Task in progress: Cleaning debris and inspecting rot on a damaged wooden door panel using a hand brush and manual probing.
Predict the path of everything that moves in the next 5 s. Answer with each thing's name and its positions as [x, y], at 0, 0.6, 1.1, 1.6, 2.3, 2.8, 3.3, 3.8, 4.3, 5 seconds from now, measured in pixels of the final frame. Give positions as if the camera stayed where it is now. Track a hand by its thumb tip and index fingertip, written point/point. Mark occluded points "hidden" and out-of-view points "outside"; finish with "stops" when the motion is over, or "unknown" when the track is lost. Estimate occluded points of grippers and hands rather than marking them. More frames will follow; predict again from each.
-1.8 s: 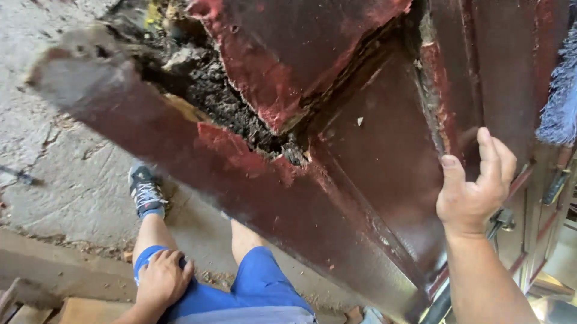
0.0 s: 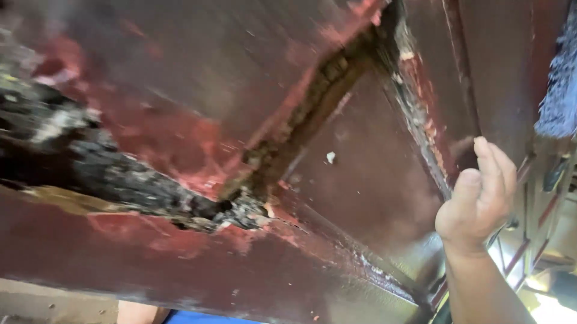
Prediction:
right hand: [475, 171]/[480, 143] [504, 184]/[500, 156] [491, 178]/[485, 152] [546, 215]/[499, 159] [433, 279]/[442, 243] [407, 282]/[432, 248] [431, 264]/[421, 262] [428, 267]/[422, 259] [419, 300]/[435, 244] [424, 308]/[452, 261]

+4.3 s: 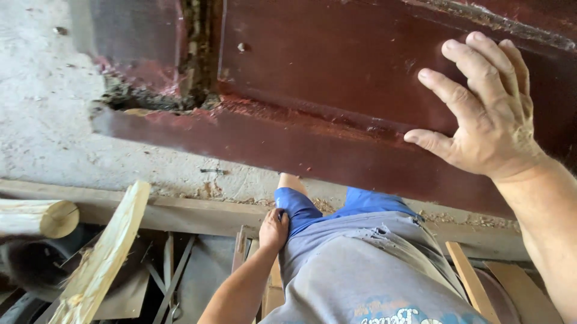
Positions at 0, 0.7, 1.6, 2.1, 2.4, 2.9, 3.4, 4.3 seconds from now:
left hand: [285, 215]/[284, 211] [268, 243]/[267, 237] [247, 251]/[245, 242] [236, 252]/[236, 244] [230, 248]/[231, 238] [271, 209]/[266, 196] [248, 194]/[245, 176] [170, 184]/[171, 168]
right hand: [402, 137]/[425, 72] [403, 141]/[422, 80] [399, 150]/[425, 78] [395, 147]/[423, 75] [402, 148]/[429, 74] [419, 136]/[451, 65] [425, 97]/[467, 32] [310, 42]/outside

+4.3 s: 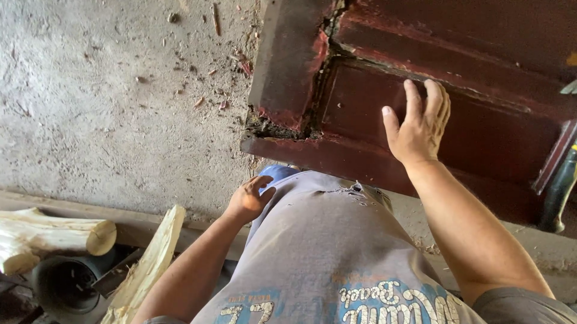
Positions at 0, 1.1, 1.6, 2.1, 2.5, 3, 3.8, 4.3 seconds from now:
left hand: [273, 190]/[272, 180] [289, 189]/[287, 178] [305, 190]/[296, 182] [317, 187]/[306, 184] [317, 183]/[306, 181] [311, 184]/[305, 180] [335, 241]/[329, 234] [314, 264]/[306, 245]
right hand: [386, 108]/[408, 83] [383, 118]/[400, 90] [492, 97]/[514, 79] [492, 95]/[515, 61] [486, 96]/[515, 59] [490, 96]/[518, 62] [416, 263]/[412, 251] [392, 284]/[385, 264]

